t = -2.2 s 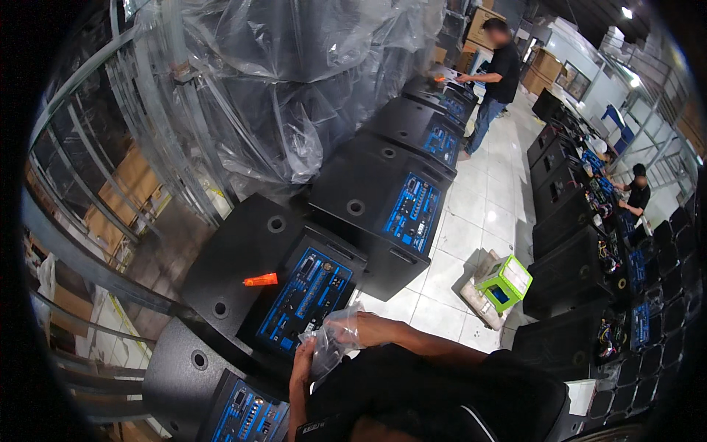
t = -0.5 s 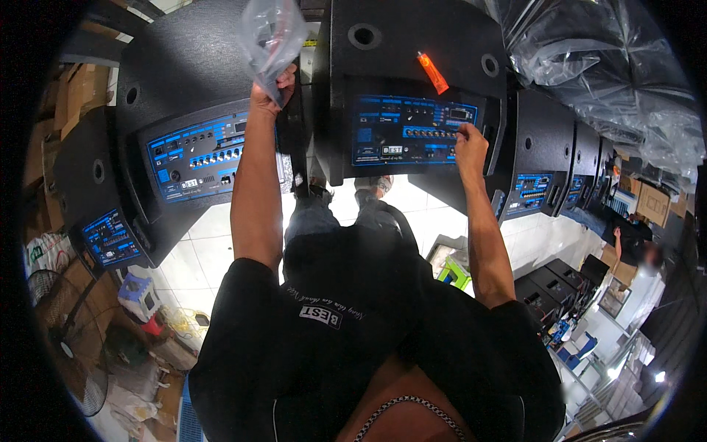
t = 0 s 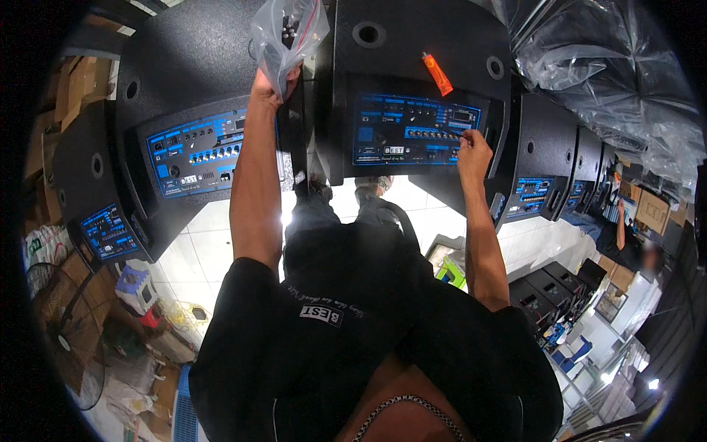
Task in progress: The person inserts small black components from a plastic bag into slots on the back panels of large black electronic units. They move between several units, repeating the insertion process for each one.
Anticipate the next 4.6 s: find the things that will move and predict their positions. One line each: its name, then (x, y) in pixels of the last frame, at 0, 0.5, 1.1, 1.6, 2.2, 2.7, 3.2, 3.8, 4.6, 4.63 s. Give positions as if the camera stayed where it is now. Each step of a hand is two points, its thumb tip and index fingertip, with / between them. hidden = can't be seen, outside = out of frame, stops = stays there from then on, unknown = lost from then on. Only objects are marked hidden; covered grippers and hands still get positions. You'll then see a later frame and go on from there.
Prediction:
clear plastic bag of black parts: (287, 39) (280, 32) (284, 34) (287, 36) (287, 37) (290, 38) (297, 28) (297, 24) (297, 28) (297, 29)
small black strip component: (460, 136) (459, 132) (460, 129) (459, 125) (462, 124) (460, 119) hidden hidden hidden hidden
left hand: (279, 50)/(290, 48) (279, 38)/(292, 37) (282, 39)/(299, 34) (283, 39)/(298, 37) (283, 38)/(296, 37) (285, 38)/(303, 35) (288, 37)/(305, 36) (287, 38)/(301, 39) stops
right hand: (464, 138)/(465, 134) (461, 133)/(464, 129) (464, 128)/(466, 130) (459, 128)/(463, 126) (457, 129)/(464, 125) (455, 130)/(460, 123) (442, 126)/(444, 124) (440, 119)/(447, 119) (445, 128)/(448, 133) (445, 129)/(449, 134)

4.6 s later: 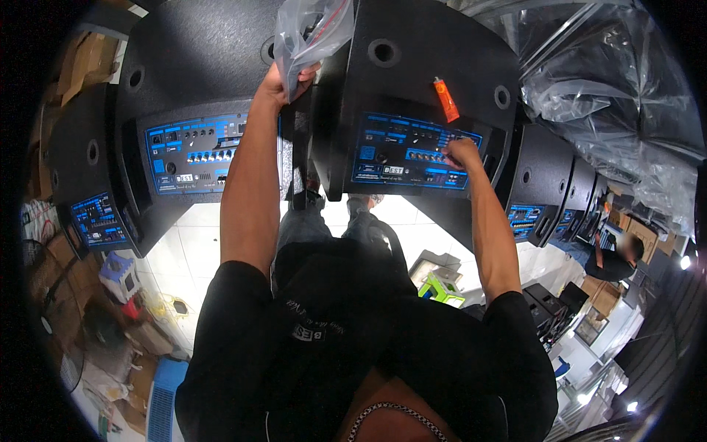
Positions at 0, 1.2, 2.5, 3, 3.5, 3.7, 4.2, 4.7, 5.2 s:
clear plastic bag of black parts: (312, 35) (301, 32) (452, 256) (464, 290) (481, 289) (498, 267) (535, 156) (533, 156) (536, 162)
small black strip component: hidden hidden hidden (473, 312) (491, 302) (517, 305) (544, 239) (534, 222) (536, 224)
left hand: (302, 48)/(315, 50) (298, 45)/(307, 44) (441, 223)/(436, 227) (459, 274)/(457, 273) (481, 276)/(473, 275) (502, 257)/(494, 254) (528, 157)/(529, 162) (528, 159)/(527, 163) (531, 162)/(531, 168)
right hand: (445, 149)/(448, 154) (447, 131)/(453, 129) (478, 284)/(480, 282) (475, 309)/(472, 310) (488, 312)/(490, 308) (519, 312)/(518, 309) (544, 241)/(545, 239) (534, 224)/(534, 221) (536, 226)/(536, 223)

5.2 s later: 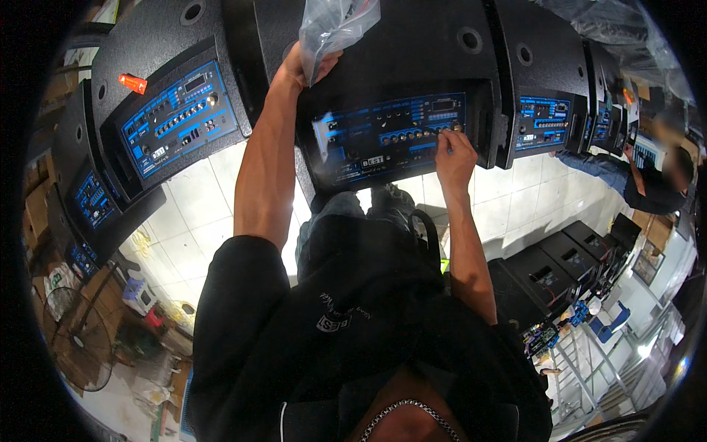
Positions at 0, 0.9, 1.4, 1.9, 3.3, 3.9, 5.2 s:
clear plastic bag of black parts: (336, 27) (339, 26) (341, 27) (344, 28) (347, 23) (350, 21) (349, 27)
right hand: (445, 135)/(445, 130) (435, 131)/(440, 131) (432, 131)/(439, 129) (432, 132)/(437, 128) (408, 118)/(410, 117) (418, 118)/(424, 116) (416, 135)/(421, 130)

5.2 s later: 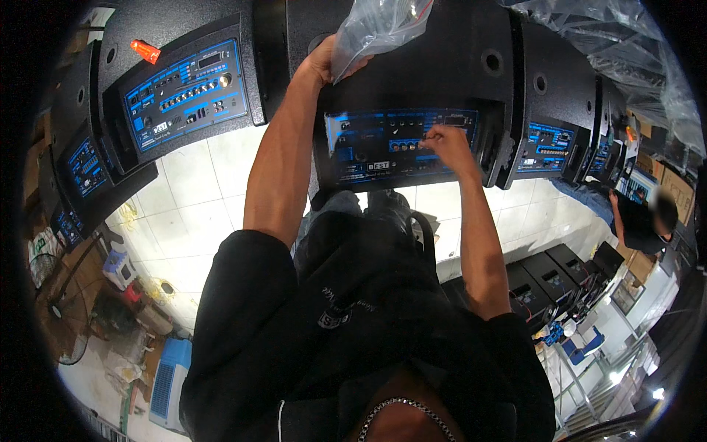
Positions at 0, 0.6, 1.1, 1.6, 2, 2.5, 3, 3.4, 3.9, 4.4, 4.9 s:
clear plastic bag of black parts: (379, 28) (374, 24) (371, 21) (398, 71) (476, 203) (527, 221) (538, 180) (540, 74) stops
small black strip component: hidden hidden hidden hidden hidden (533, 231) (576, 211) (570, 189) (555, 148) (554, 148) hidden
left hand: (357, 33)/(366, 41) (356, 30)/(366, 41) (355, 28)/(364, 37) (376, 63)/(386, 69) (458, 183)/(458, 184) (525, 215)/(521, 202) (535, 174)/(532, 169) (530, 83)/(530, 87) (533, 77)/(536, 84) (529, 76)/(531, 81) (529, 76)/(529, 82)
right hand: (425, 144)/(430, 140) (435, 128)/(437, 137) (438, 131)/(433, 143) (468, 180)/(466, 178) (507, 233)/(508, 229) (532, 233)/(532, 226) (578, 219)/(578, 216) (577, 175)/(576, 172) (554, 151)/(555, 145) stops

